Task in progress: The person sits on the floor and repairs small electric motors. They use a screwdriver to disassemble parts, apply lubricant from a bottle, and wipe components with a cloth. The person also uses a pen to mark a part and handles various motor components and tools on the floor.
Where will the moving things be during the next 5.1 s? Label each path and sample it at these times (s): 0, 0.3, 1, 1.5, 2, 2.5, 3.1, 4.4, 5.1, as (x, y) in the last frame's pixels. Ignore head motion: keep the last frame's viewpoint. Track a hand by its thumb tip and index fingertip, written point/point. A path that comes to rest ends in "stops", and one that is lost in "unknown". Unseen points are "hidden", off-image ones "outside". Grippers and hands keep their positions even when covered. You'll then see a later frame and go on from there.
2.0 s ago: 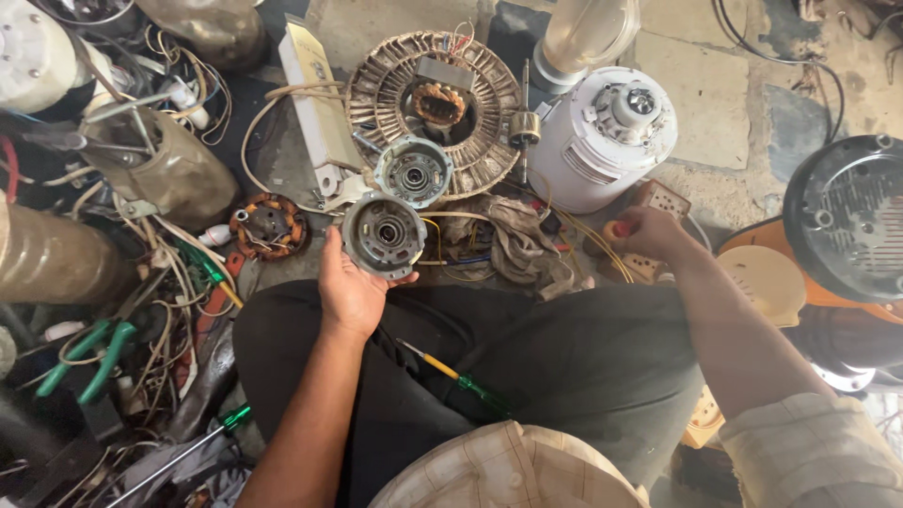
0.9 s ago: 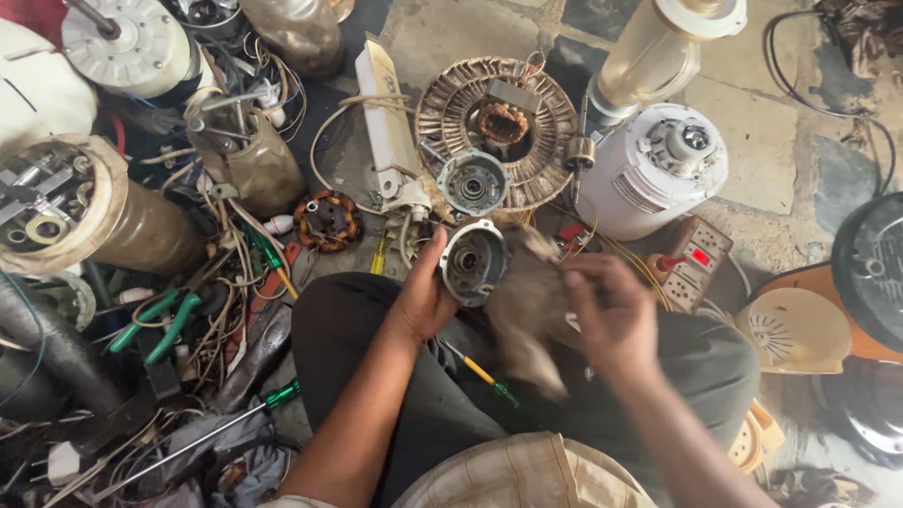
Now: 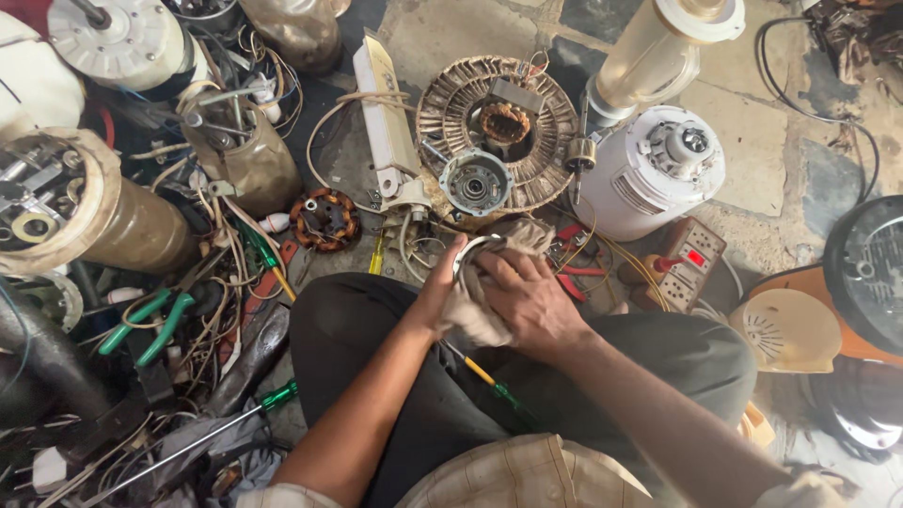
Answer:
grey metal motor end cover: (473, 261) (470, 255) (445, 248) (450, 252) (462, 246) (459, 261) (460, 266) (472, 275) (466, 267)
dirty brown cloth rag: (491, 289) (489, 273) (547, 251) (471, 265) (499, 249) (544, 258) stops
left hand: (456, 236)/(498, 245) (454, 235)/(488, 238) (411, 221)/(451, 215) (432, 224)/(469, 228) (440, 239)/(475, 233) (428, 228)/(470, 223) (431, 232)/(479, 229) (446, 240)/(476, 243) (437, 233)/(468, 234)
right hand: (485, 315)/(471, 277) (488, 291)/(482, 267) (579, 234)/(558, 227) (503, 286)/(501, 248) (451, 298)/(451, 286) (560, 319)/(555, 283) (514, 317)/(507, 268) (503, 320)/(487, 258) (530, 320)/(523, 287)

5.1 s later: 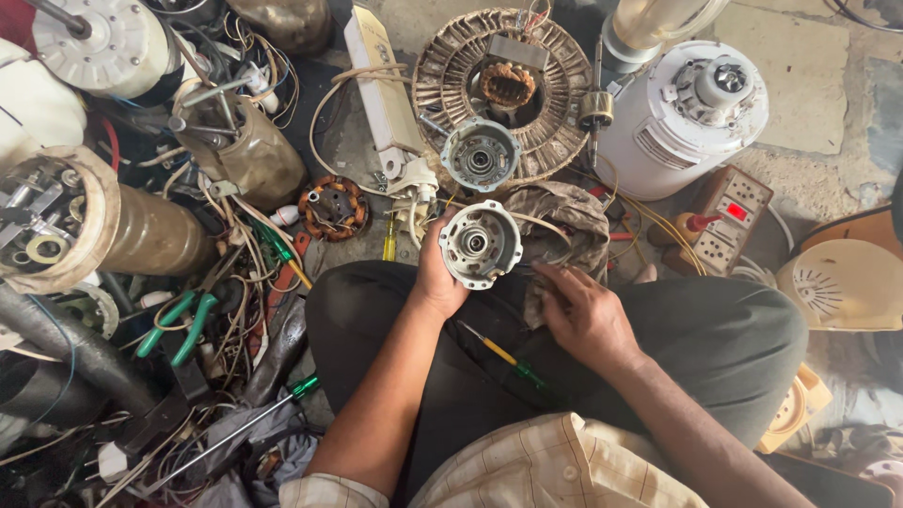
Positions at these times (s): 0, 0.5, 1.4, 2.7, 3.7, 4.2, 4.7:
grey metal motor end cover: (480, 246) (478, 243) (484, 240) (501, 242) (518, 222) (532, 213) (477, 205)
left hand: (446, 213)/(479, 211) (443, 212)/(479, 209) (450, 210)/(478, 206) (457, 232)/(491, 209) (506, 242)/(502, 209) (518, 237)/(509, 199) (464, 230)/(448, 206)
right hand: (548, 298)/(538, 263) (541, 294)/(531, 271) (536, 299)/(529, 282) (540, 248)/(546, 240) (568, 222)/(568, 210) (587, 215)/(587, 199) (558, 307)/(557, 286)

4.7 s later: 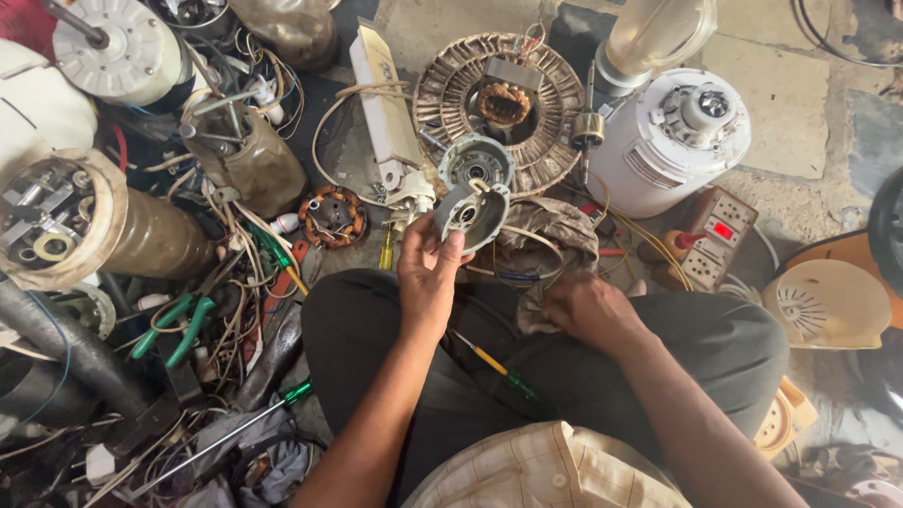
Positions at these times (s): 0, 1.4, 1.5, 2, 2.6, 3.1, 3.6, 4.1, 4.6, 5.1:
grey metal motor end cover: (471, 214) (507, 242) (505, 241) (508, 250) (501, 243) (464, 227) (441, 229) (458, 209) (467, 102) (420, 100)
dirty brown cloth rag: (553, 261) (539, 257) (540, 258) (534, 249) (548, 245) (531, 271) (533, 290) stops
yellow and green screwdriver: (497, 365) (497, 365) (497, 365) (497, 365) (497, 365) (497, 365) (489, 341) (469, 358) (484, 347) (484, 347)
left hand: (457, 238)/(443, 214) (481, 258)/(477, 246) (479, 253)/(478, 245) (484, 256)/(481, 247) (498, 271)/(491, 257) (433, 235)/(441, 235) (407, 242)/(405, 224) (430, 230)/(417, 200) (423, 129)/(412, 103) (415, 128)/(395, 94)
right hand: (549, 315)/(549, 294) (519, 302)/(516, 275) (525, 289)/(523, 269) (534, 255)/(534, 234) (513, 275)/(504, 259) (571, 283)/(567, 271) (501, 377)/(489, 340) (520, 393)/(491, 376) (587, 305)/(584, 284) (685, 321)/(690, 303)

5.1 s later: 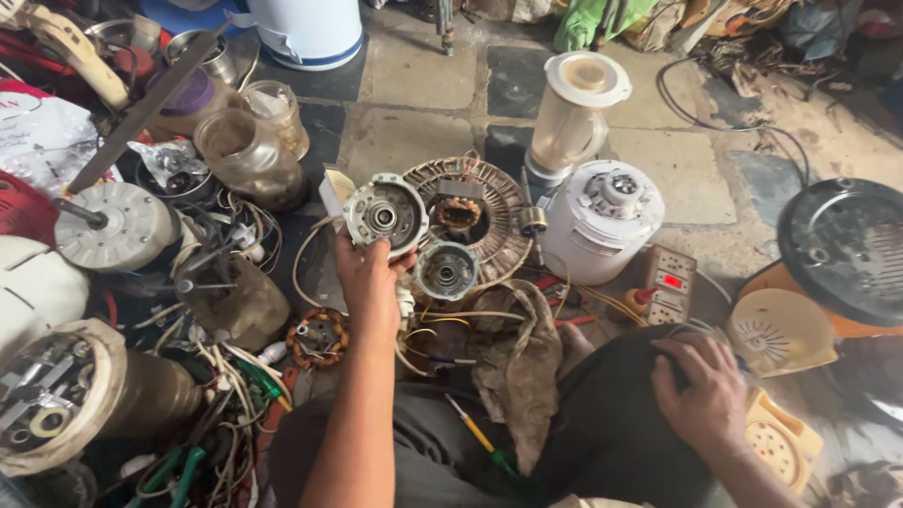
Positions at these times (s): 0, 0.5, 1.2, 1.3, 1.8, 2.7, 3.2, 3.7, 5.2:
grey metal motor end cover: (385, 216) (371, 218) (360, 220) (360, 221) (362, 221) (364, 222) (373, 217) (375, 219) (360, 252)
left hand: (385, 239)/(363, 215) (379, 239)/(361, 220) (369, 238)/(352, 224) (369, 238)/(351, 223) (372, 241)/(353, 225) (375, 247)/(354, 221) (379, 244)/(364, 214) (379, 245)/(367, 213) (342, 234)/(334, 218)

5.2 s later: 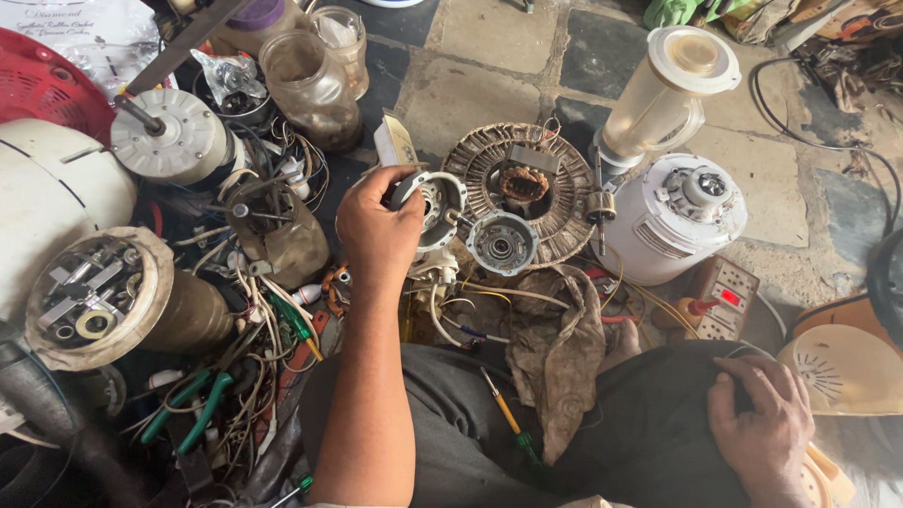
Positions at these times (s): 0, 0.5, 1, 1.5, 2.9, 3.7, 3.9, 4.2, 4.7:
grey metal motor end cover: (430, 210) (429, 218) (436, 235) (449, 215) (444, 199) (400, 177) (379, 179) stops
grey metal motor end cover: (502, 243) (502, 243) (502, 243) (502, 243) (502, 243) (502, 243) (502, 243) (501, 246) (533, 246)
left hand: (416, 188)/(411, 169) (416, 195)/(410, 179) (411, 214)/(410, 204) (420, 206)/(428, 191) (415, 189)/(418, 164) (385, 190)/(372, 162) (375, 194)/(353, 172) (360, 190)/(353, 172) (365, 187)/(359, 172)
right hand: (723, 377)/(720, 366) (723, 377)/(719, 366) (722, 374)/(718, 365) (722, 375)/(718, 366) (720, 379)/(717, 370) (638, 336)/(647, 311) (533, 269)/(550, 249) (523, 253)/(533, 231) (551, 242)/(563, 218)

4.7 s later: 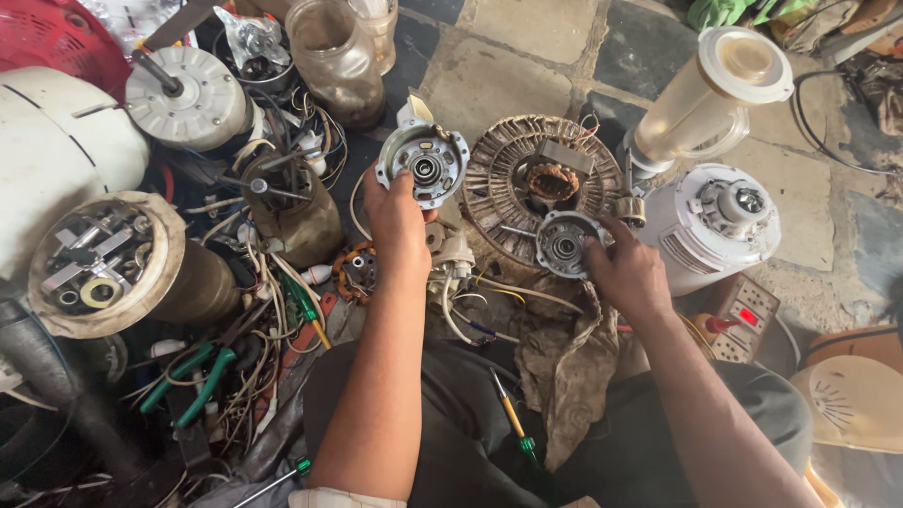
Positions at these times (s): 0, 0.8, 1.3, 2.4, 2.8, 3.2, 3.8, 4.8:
grey metal motor end cover: (423, 165) (472, 181) (472, 182) (482, 188) stops
left hand: (405, 170)/(400, 153) (462, 190)/(452, 165) (462, 193)/(449, 175) (473, 193)/(458, 181) (470, 194)/(458, 189) (449, 189)/(432, 183) (431, 184)/(426, 172) (522, 235)/(518, 219)
right hand: (590, 242)/(604, 218) (641, 334)/(634, 317) (640, 336)/(632, 315) (638, 340)/(630, 320) (641, 341)/(631, 320) (640, 340)/(632, 319) (638, 340)/(629, 320) (579, 343)/(580, 321)

